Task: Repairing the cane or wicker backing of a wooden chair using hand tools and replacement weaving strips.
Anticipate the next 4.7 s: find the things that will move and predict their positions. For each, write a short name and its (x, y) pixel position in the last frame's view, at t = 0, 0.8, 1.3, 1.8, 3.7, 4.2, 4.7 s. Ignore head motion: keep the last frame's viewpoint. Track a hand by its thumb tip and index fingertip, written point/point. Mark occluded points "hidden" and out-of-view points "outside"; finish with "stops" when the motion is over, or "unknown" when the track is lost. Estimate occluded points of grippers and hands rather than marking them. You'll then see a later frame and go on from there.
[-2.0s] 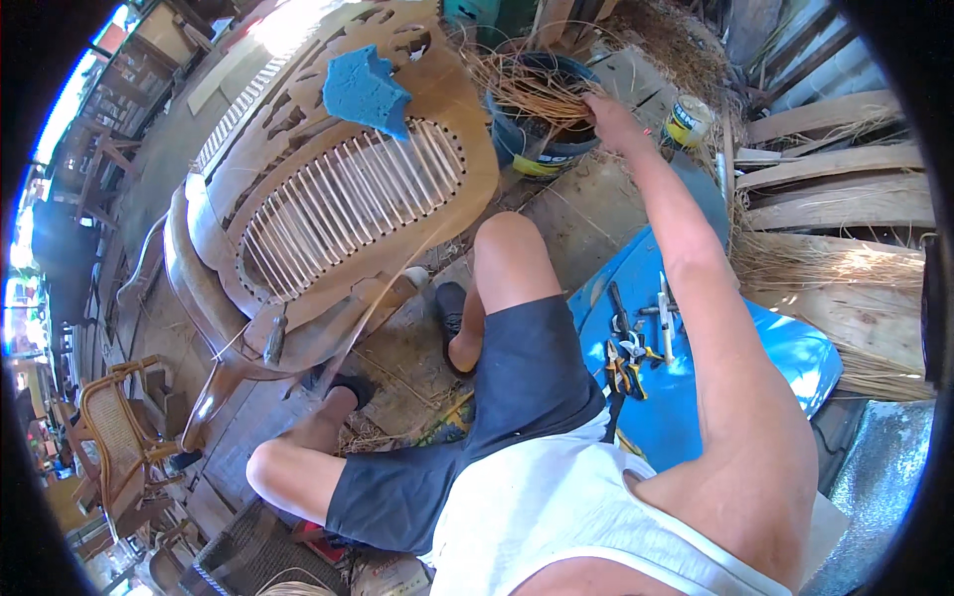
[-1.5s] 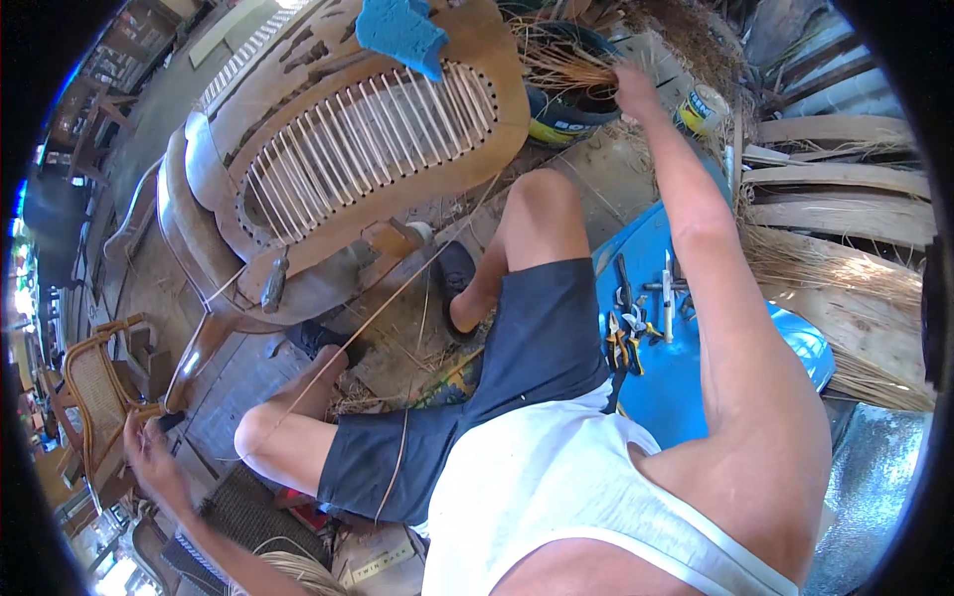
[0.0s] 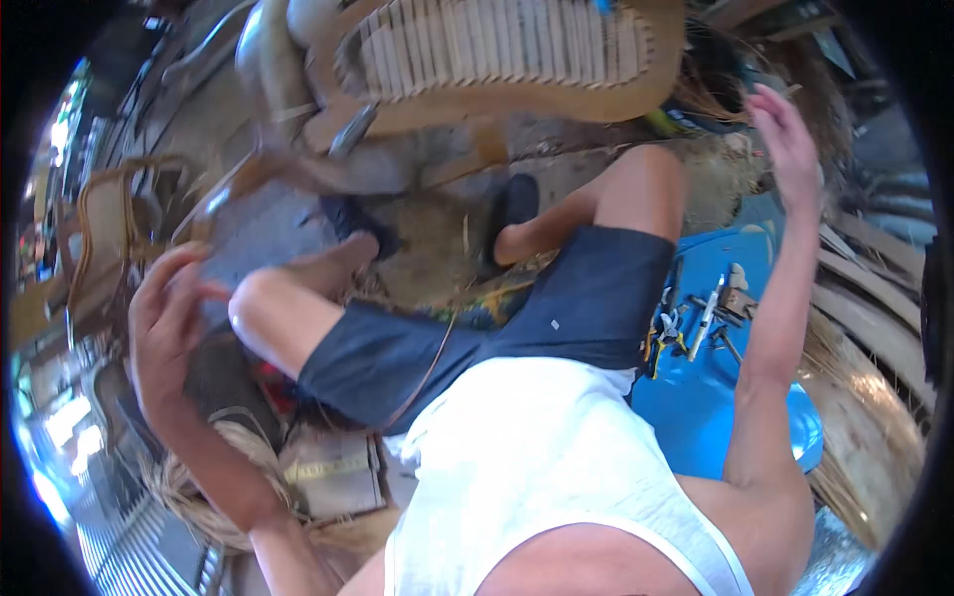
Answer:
long thin cane strip: hidden (391, 162) (583, 224) (552, 216) (600, 201) (630, 235) (651, 258)
left hand: (190, 292)/(194, 266) (194, 317)/(204, 320) (511, 250)/(517, 245) (507, 241)/(509, 231) (547, 230)/(533, 247) (551, 275)/(559, 270) (589, 229)/(602, 222)

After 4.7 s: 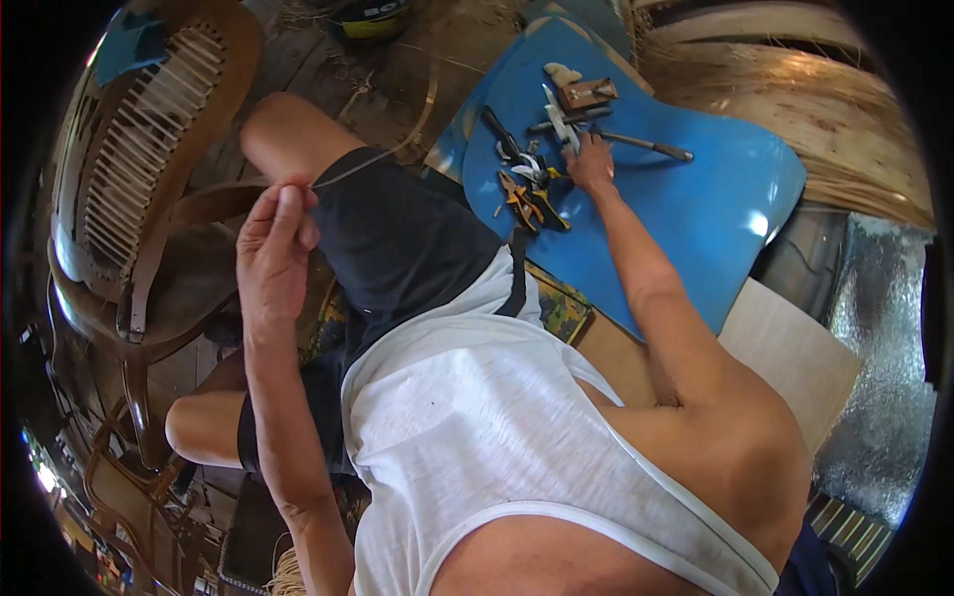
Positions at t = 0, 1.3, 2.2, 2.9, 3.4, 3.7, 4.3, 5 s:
long thin cane strip: (380, 155) (247, 253) (290, 233) (298, 223) (284, 233) (285, 251) (274, 308) (258, 233)
knife with pale handle: (563, 130) (302, 324) (326, 315) (333, 304) (316, 307) (316, 307) (462, 1) (309, 322)
left hand: (288, 202)/(305, 179) (271, 320)/(288, 318) (298, 299)/(313, 293) (302, 296)/(311, 291) (294, 311)/(303, 308) (298, 337)/(305, 332) (286, 408)/(295, 406) (292, 319)/(301, 318)
right hand: (568, 151)/(579, 139) (281, 297)/(272, 298) (304, 295)/(291, 290) (309, 284)/(299, 280) (300, 287)/(288, 287) (300, 285)/(291, 283) outside (296, 302)/(282, 302)

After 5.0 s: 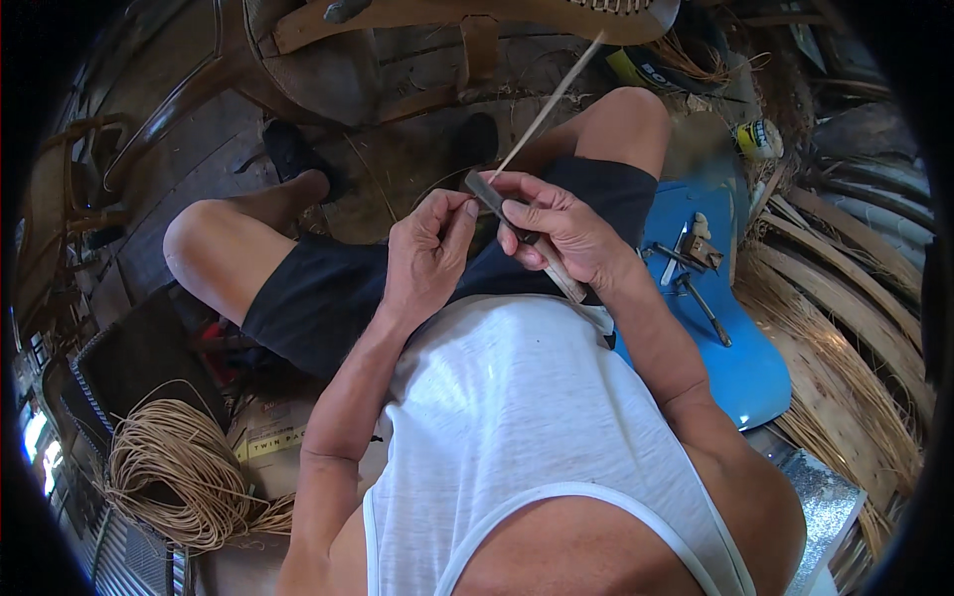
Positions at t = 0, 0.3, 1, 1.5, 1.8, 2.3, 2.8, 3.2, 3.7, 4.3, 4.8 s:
long thin cane strip: (534, 127) (548, 146) (421, 178) (533, 157) (549, 158) (501, 215) (297, 87) outside (577, 97) (676, 123) (653, 172)
knife with pale handle: (525, 235) (519, 244) (695, 159) (525, 240) (554, 233) (619, 201) (767, 202) (680, 294) (655, 321) (677, 313) (677, 313)
left hand: (468, 210)/(472, 216) (468, 219)/(469, 224) (357, 273)/(364, 276) (462, 228)/(460, 227) (452, 250)/(454, 246) (418, 291)/(419, 287) (297, 181)/(307, 165) (285, 11)/outside outside (662, 130)/(653, 126) (589, 188)/(581, 198)
right hand: (509, 206)/(480, 190) (502, 213)/(477, 200) (692, 127)/(679, 112) (516, 209)/(489, 195) (551, 191)/(528, 173) (610, 163)/(591, 148) (777, 164)/(765, 150) (678, 268)/(677, 267) (665, 302)/(666, 306) (659, 189)/(651, 180) (711, 157)/(688, 158)

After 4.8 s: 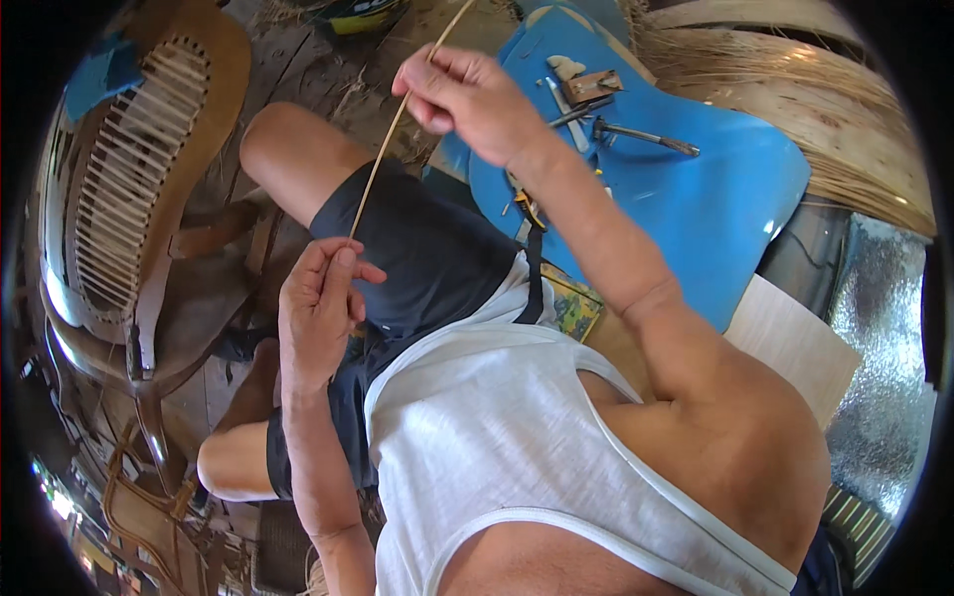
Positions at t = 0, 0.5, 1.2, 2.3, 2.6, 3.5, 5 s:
long thin cane strip: (379, 158) (308, 133) (338, 132) (337, 147) (339, 143) (362, 231) (354, 217)
black metal spokeshave: (514, 143) (514, 143) (514, 143) (500, 149) (503, 99) (312, 268) (291, 323)
left hand: (349, 248)/(363, 249) (303, 197)/(323, 181) (332, 169)/(349, 160) (334, 170)/(349, 162) (335, 168)/(352, 158) (346, 277)/(354, 273) (335, 266)/(343, 254)
right hand: (406, 65)/(395, 94) (528, 87)/(536, 93) (533, 139)/(543, 138) (507, 153)/(508, 139) (507, 101)/(503, 92) (383, 185)/(409, 188) (359, 256)/(357, 247)

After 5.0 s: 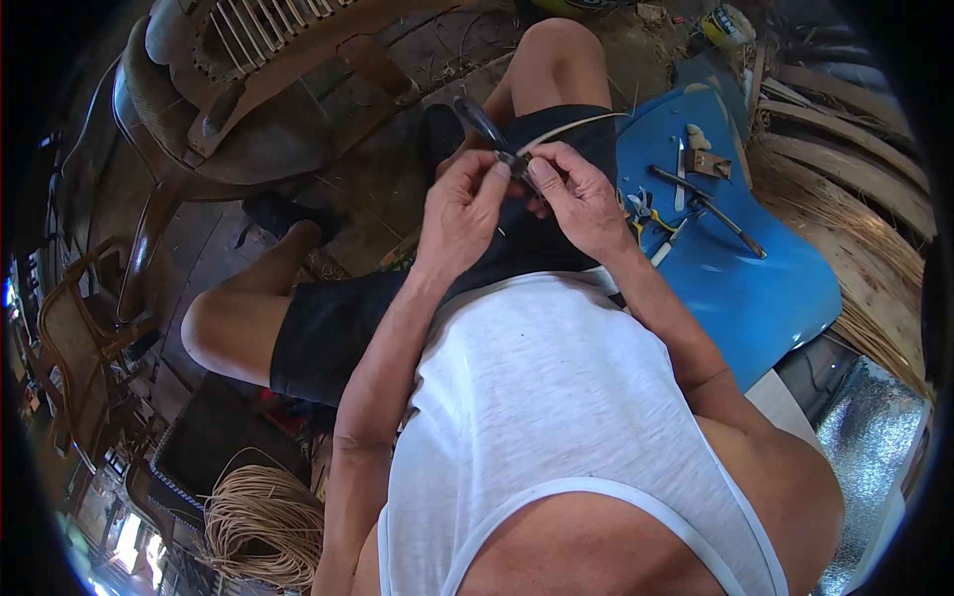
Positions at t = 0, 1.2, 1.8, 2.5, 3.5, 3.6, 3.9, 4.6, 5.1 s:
long thin cane strip: (544, 137) (534, 135) (565, 131) (573, 82) (548, 129) (548, 119) (533, 130) (486, 201) (502, 145)
black metal spokeshave: (511, 161) (511, 133) (521, 138) (524, 95) (620, 69) (579, 74) (538, 93) (554, 62) (661, 16)
left hand: (503, 164)/(507, 161) (487, 165)/(489, 167) (527, 173)/(527, 176) (539, 125)/(517, 153) (501, 232)/(470, 130) (553, 163)/(529, 129) (509, 168)/(487, 187) (562, 113)/(539, 106) (332, 323)/(325, 307)
right hand: (528, 170)/(523, 163) (537, 150)/(536, 155) (538, 152)/(539, 164) (548, 91)/(554, 120) (641, 63)/(637, 90) (601, 72)/(600, 101) (573, 75)/(573, 100) (582, 54)/(581, 79) (678, 14)/(675, 33)

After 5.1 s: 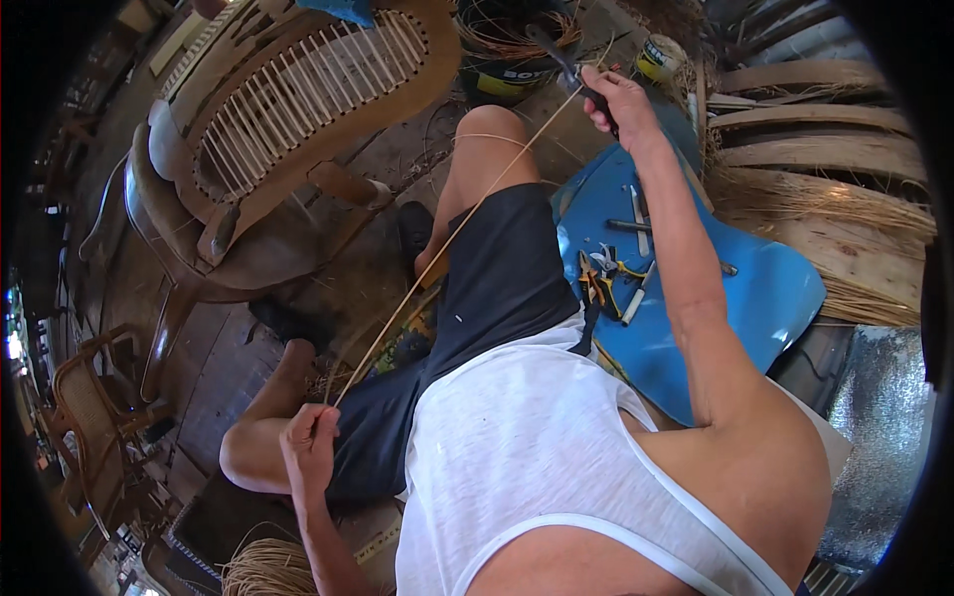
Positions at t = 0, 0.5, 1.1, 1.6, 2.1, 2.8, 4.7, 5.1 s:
long thin cane strip: (455, 235) (511, 124) (455, 255) (504, 163) (428, 264) (453, 205) (264, 299) (261, 298)
black metal spokeshave: (574, 79) (467, 167) (538, 80) (481, 157) (517, 110) (544, 98) (654, 174) (654, 174)
left hand: (330, 399)/(323, 386) (500, 183)/(492, 186) (319, 395)/(276, 339) (485, 187)/(481, 194) (308, 358)/(277, 301) (373, 330)/(371, 344) (301, 351)/(309, 343) (299, 347)/(307, 340)
right hand: (585, 72)/(587, 91) (502, 136)/(510, 157) (562, 68)/(566, 88) (505, 130)/(512, 151) (530, 96)/(539, 117) (561, 77)/(559, 94) (686, 15)/(684, 16) (551, 166)/(547, 160)

